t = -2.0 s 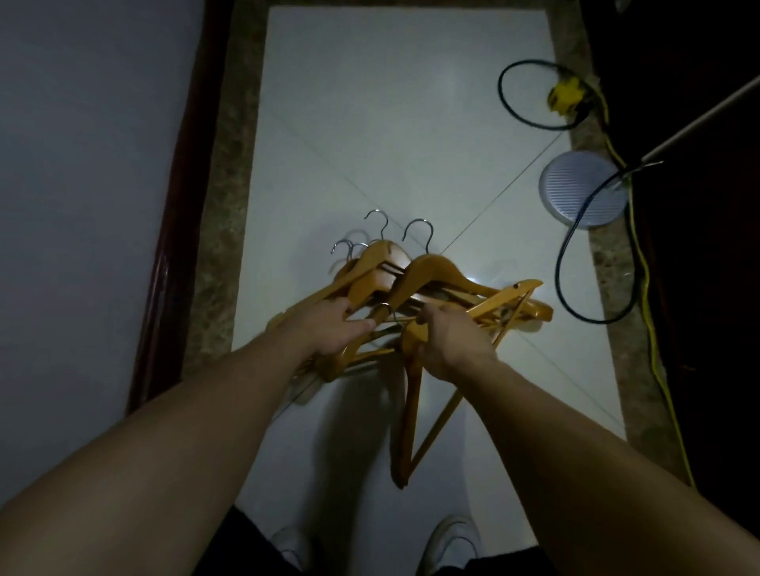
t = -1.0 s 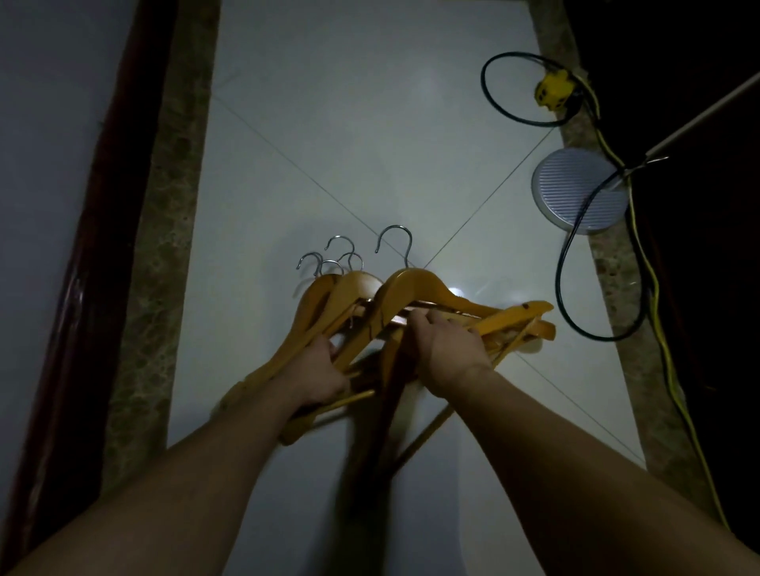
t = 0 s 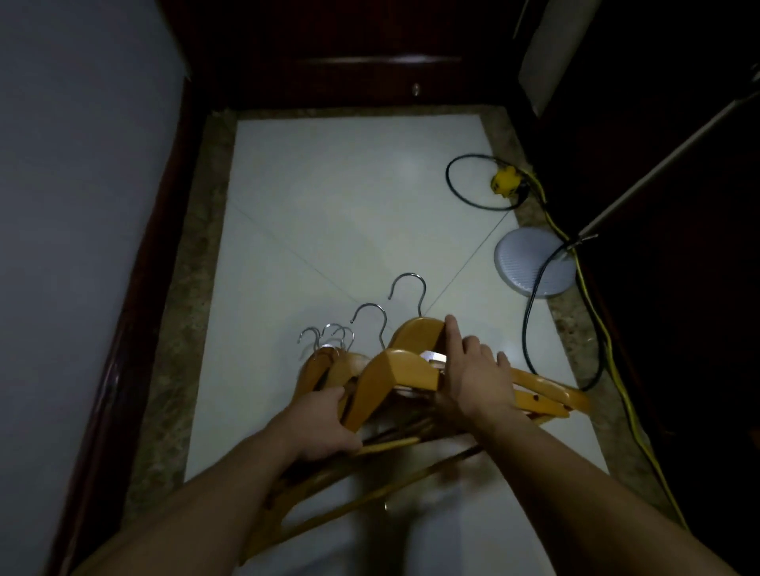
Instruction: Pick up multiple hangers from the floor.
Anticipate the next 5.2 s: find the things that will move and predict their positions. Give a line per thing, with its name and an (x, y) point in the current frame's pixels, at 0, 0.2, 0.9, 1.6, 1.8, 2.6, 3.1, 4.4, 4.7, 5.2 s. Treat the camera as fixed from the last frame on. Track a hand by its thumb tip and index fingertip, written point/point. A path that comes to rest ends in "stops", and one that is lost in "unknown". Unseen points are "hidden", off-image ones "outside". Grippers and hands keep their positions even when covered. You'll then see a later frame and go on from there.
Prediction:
pair of wooden hangers: (401, 362) (427, 321) hidden hidden hidden hidden hidden hidden hidden hidden
left hand: (364, 444)/(354, 411) (370, 400)/(358, 371) outside unknown
right hand: (427, 385)/(453, 312) (455, 356)/(483, 275) outside unknown

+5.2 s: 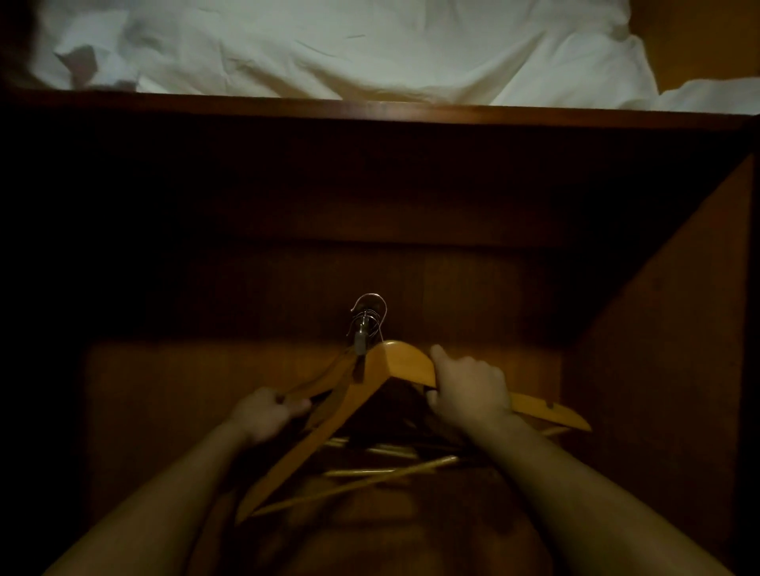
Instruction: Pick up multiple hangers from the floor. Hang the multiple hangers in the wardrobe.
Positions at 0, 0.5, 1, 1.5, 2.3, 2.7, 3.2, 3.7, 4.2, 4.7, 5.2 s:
pair of wooden hangers: (382, 371) (379, 377) (379, 384) (365, 388) (407, 422) (407, 422) (407, 422) hidden hidden hidden hidden
left hand: (308, 398)/(302, 415) (333, 401)/(331, 405) (339, 426)/(323, 422) (321, 414)/(307, 406) (249, 548)/(203, 508) unknown
right hand: (425, 379)/(428, 360) (414, 389)/(418, 373) (410, 404)/(419, 380) (404, 427)/(426, 398) (347, 525)/(370, 456) outside unknown

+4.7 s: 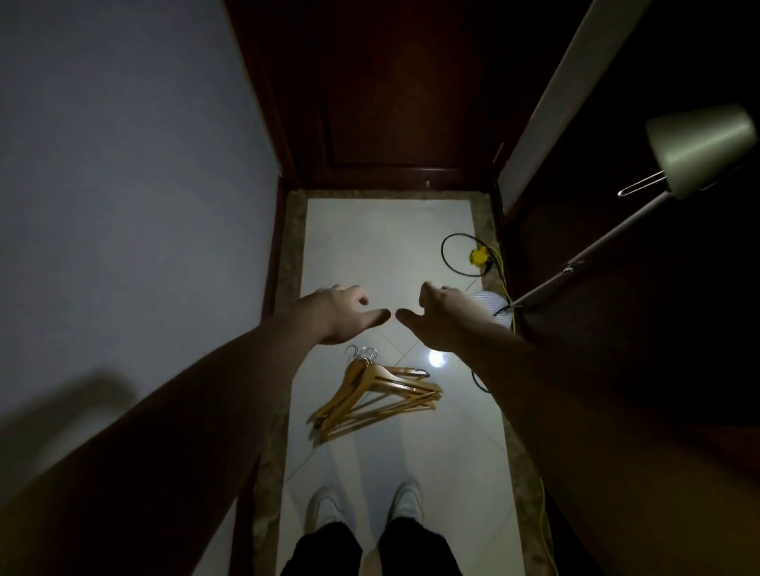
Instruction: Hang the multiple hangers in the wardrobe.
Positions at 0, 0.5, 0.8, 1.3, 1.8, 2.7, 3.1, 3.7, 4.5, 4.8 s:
pair of wooden hangers: (374, 380) (374, 380) (374, 380) (372, 377) (372, 378) (374, 381) (377, 343) (374, 257) outside hidden
left hand: (386, 308)/(366, 296) (370, 348)/(357, 340) (368, 367)/(357, 360) (369, 387)/(357, 379) (364, 396)/(358, 383) (369, 392)/(361, 381) (372, 358)/(365, 350) (360, 280)/(353, 261) unknown
right hand: (397, 308)/(424, 301) (378, 351)/(397, 347) (379, 369)/(394, 364) (380, 390)/(390, 379) (381, 388)/(386, 371) (382, 389)/(387, 375) (385, 355)/(390, 343) (398, 270)/(400, 253) unknown

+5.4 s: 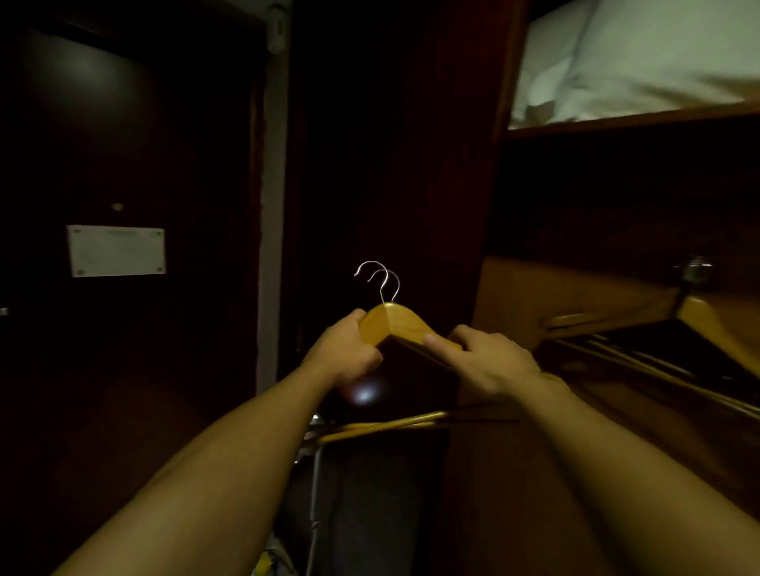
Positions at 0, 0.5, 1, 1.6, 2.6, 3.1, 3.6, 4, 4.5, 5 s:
pair of wooden hangers: (391, 327) (700, 364) outside (753, 317) (723, 317) (717, 298) (695, 306) (696, 309) (678, 303) (690, 310)
left hand: (375, 364)/(375, 338) (653, 392)/(645, 353) outside/(745, 337) (711, 301)/(720, 310) (680, 304)/(661, 306) (667, 316)/(654, 301) (647, 329)/(636, 321) (639, 334)/(628, 321) (601, 326)/(592, 305) (505, 324)/(491, 299)
right hand: (425, 334)/(447, 349) (722, 398)/(757, 396) outside outside outside (737, 321)/outside (714, 333)/(757, 355) (726, 343)/outside (669, 337)/(702, 329) (526, 326)/(547, 316)

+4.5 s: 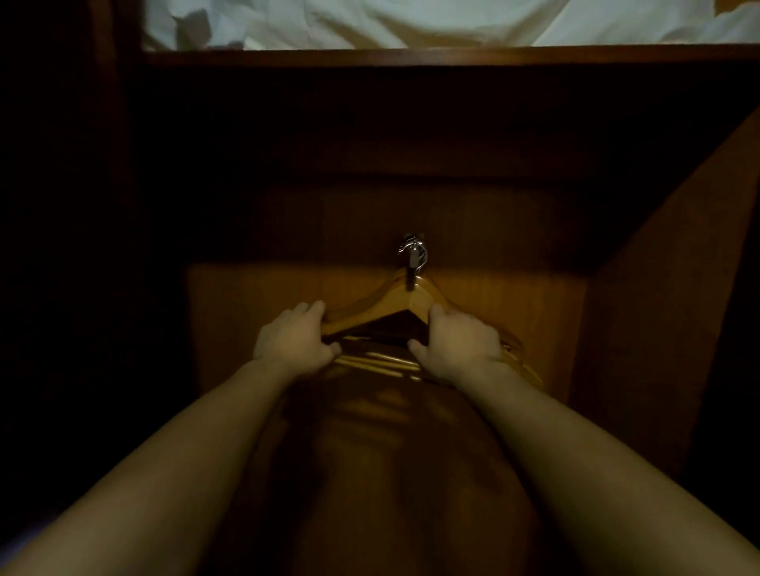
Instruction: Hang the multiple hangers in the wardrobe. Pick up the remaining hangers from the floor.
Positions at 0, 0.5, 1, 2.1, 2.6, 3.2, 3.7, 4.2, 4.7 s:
left hand: (342, 341)/(327, 316) (204, 395)/(174, 354) unknown
right hand: (407, 338)/(430, 319) (240, 387)/(272, 353) unknown

